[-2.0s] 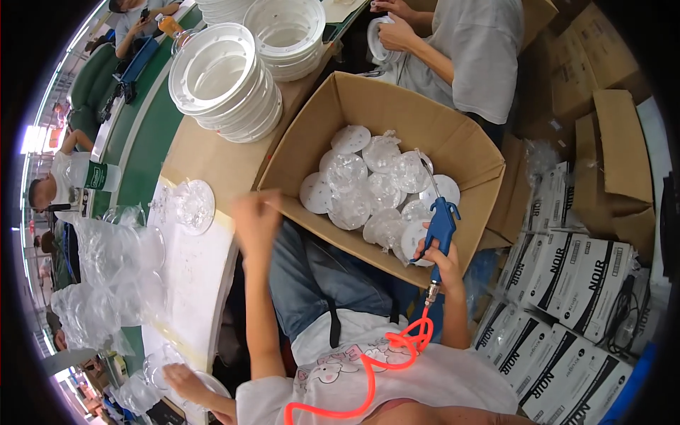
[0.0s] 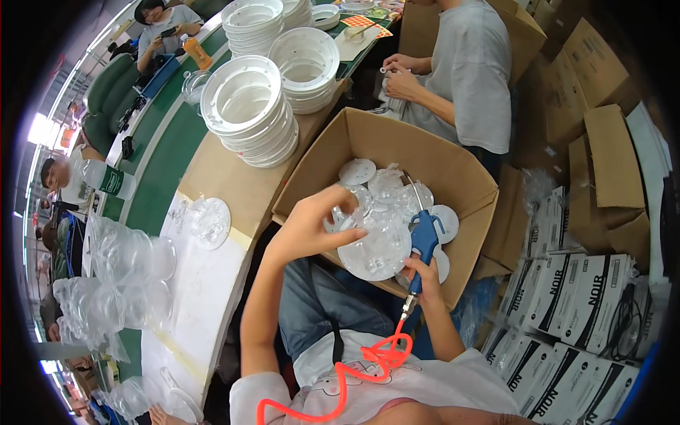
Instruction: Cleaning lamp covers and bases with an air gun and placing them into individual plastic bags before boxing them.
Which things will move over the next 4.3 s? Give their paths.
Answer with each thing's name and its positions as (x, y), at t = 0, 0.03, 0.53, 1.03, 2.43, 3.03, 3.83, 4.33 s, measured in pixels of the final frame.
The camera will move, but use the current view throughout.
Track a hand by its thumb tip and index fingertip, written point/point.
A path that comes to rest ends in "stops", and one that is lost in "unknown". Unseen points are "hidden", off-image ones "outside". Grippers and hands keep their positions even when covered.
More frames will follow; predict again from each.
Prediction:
blue air gun: (424, 236) (424, 238) (421, 234) (394, 260) (399, 248) (405, 257) (394, 253) (408, 250)
white lamp base with clear ornament: (374, 244) (374, 245) (375, 239) (352, 195) (350, 190) (346, 194) stops
left hand: (353, 226)/(350, 205) (353, 226)/(352, 200) (346, 217)/(364, 212) (344, 174)/(345, 167) (330, 170)/(340, 166) (322, 170)/(334, 166) stops
right hand: (406, 259)/(405, 244) (407, 261)/(406, 246) (405, 255)/(405, 243) (395, 285)/(394, 271) (400, 272)/(400, 258) (405, 280)/(408, 264) (397, 279)/(397, 258) (407, 273)/(405, 258)

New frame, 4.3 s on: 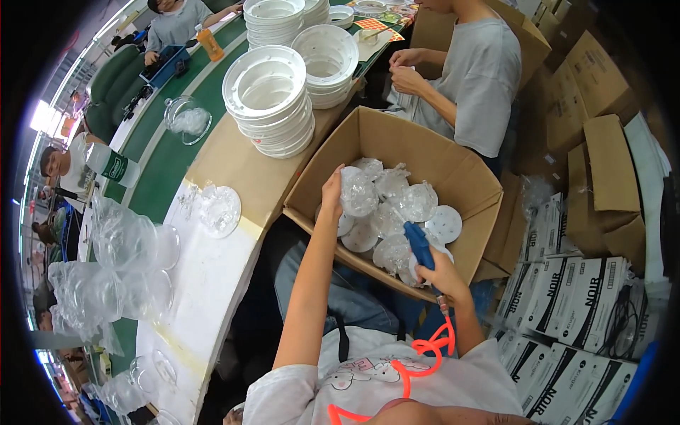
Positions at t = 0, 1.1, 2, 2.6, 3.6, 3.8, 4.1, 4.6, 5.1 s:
blue air gun: (419, 244) (441, 246) (442, 241) (459, 258) (453, 224) (448, 228) (450, 230) (435, 231) (386, 278)
white lamp base with clear ornament: (357, 191) (314, 220) (200, 269) stops
white lamp base with clear ornament: hidden (358, 196) (358, 196) (359, 197) (408, 226) (405, 228) (404, 224) (391, 221) (385, 231)
left hand: (338, 170)/(346, 164) (275, 214)/(283, 199) (210, 288)/(206, 282) (367, 195)/(368, 196) (357, 227)/(364, 220) (372, 224)/(388, 200) (369, 228)/(371, 209) (353, 224)/(373, 207) (346, 228)/(368, 217)
right hand: (417, 267)/(415, 252) (434, 271)/(429, 250) (432, 261)/(428, 244) (447, 276)/(446, 259) (438, 245)/(439, 244) (434, 245)/(434, 251) (435, 244)/(429, 243) (413, 247)/(416, 233) (391, 267)/(393, 263)

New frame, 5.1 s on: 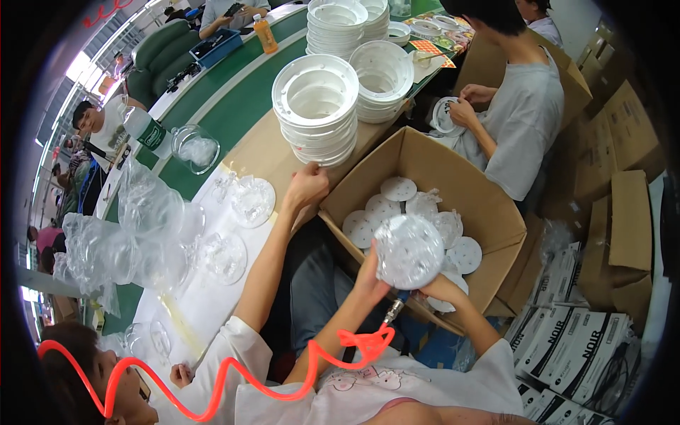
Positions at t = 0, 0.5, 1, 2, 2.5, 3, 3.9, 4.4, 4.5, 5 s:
blue air gun: (402, 297) hidden hidden hidden hidden hidden (422, 249) (435, 261) (426, 263) (405, 263)
white lamp base with clear ornament: (409, 252) (414, 294) (410, 298) (410, 298) (411, 299) (408, 290) (412, 288) (379, 182) (378, 181) (375, 186)
stack of white plastic rings: (317, 108) (317, 108) (317, 108) (308, 100) (294, 106) (138, 303) stops
left hand: (373, 242)/(395, 236) (385, 278)/(403, 266) (380, 281)/(399, 273) (324, 197)/(334, 192) (304, 161)/(304, 158) (376, 286)/(398, 267) (372, 286)/(386, 273) (352, 167)/(372, 161) (354, 166)/(373, 163) (355, 170)/(369, 169)
right hand: (407, 287)/(409, 284) (426, 205)/(418, 210) (353, 137)/(350, 136) (351, 109)/(339, 120) (350, 106)/(338, 125) (468, 220)/(462, 218) (411, 285)/(399, 264) (424, 276)/(415, 274) (411, 286)/(406, 280) (398, 286)/(396, 283)

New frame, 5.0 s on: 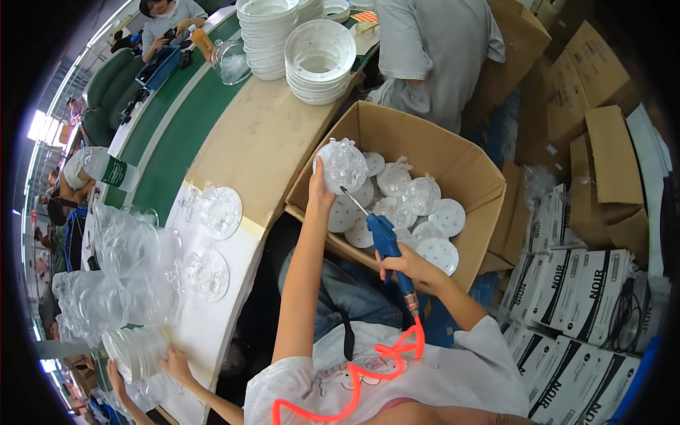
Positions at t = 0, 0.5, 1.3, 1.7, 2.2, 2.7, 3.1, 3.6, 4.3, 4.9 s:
blue air gun: (385, 239) (401, 234) (400, 239) (395, 239) (411, 235) (390, 256) (392, 245) (389, 250) (403, 237) (443, 231)
white lamp base with clear ornament: (341, 167) (335, 168) (334, 168) (335, 170) (336, 171) (338, 172) (336, 171) (335, 171) (335, 172) (201, 280)
right hand: (383, 264)/(380, 262) (399, 257)/(399, 257) (402, 263)/(399, 261) (396, 265)/(395, 265) (410, 258)/(407, 257) (391, 280)/(390, 278) (392, 273)/(393, 271) (394, 273)/(393, 272) (403, 263)/(402, 262) (436, 254)/(426, 246)

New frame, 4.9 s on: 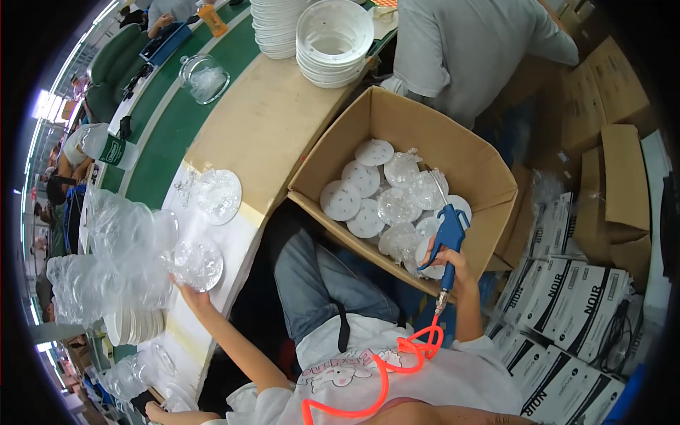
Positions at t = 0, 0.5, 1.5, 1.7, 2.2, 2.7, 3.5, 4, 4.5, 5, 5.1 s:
blue air gun: (449, 232) (475, 241) (462, 244) (450, 238) (457, 228) (450, 232) (441, 221) (433, 232) (417, 244) (401, 250) (400, 250)
white lamp base with clear ornament: (397, 205) (397, 205) (394, 200) (384, 190) (424, 207) (402, 226) (369, 198) (365, 156) (361, 161) stops
left hand: (173, 271)/(180, 258) (176, 276)/(182, 275) (381, 207)/(380, 203) (386, 199)/(385, 199) (362, 217)/(389, 203) (346, 220)/(378, 202) (332, 186)/(354, 176) (334, 140)/(360, 135) (334, 147)/(355, 144) stops
right hand: (440, 255)/(430, 246) (463, 257)/(454, 250) (451, 259)/(443, 253) (439, 256)/(430, 249) (438, 241)/(435, 229) (429, 245)/(426, 237) (422, 233)/(417, 221) (426, 259)/(420, 253) (412, 272)/(410, 270) (401, 275)/(400, 273) (401, 275)/(401, 273)

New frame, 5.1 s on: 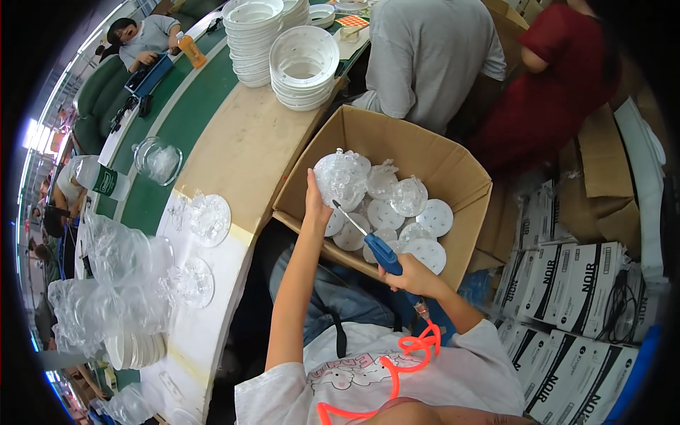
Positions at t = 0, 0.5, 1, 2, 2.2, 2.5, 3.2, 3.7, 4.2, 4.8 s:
blue air gun: (382, 254) (408, 243) (405, 244) (402, 249) (412, 248) (402, 249) (402, 240) (435, 235) (421, 232) (421, 230)
white lamp base with clear ornament: (340, 180) (335, 186) (326, 186) (313, 185) (318, 184) (322, 186) (329, 180) (263, 238) (235, 251) (231, 252)
left hand: (311, 169)/(332, 163) (314, 167)/(330, 169) (308, 170)/(323, 170) (294, 171)/(310, 169) (297, 173)/(316, 169) (295, 175)/(314, 169) (302, 171)/(320, 167) (231, 247)/(245, 228) (203, 271)/(209, 258) (213, 281)/(208, 276)
right hand: (386, 277)/(386, 276) (407, 266)/(403, 265) (406, 265)/(402, 266) (402, 274)/(402, 277) (409, 275)/(409, 278) (406, 270)/(405, 272) (404, 263)/(400, 262) (434, 262)/(419, 253) (420, 258)/(406, 250) (421, 257)/(406, 248)

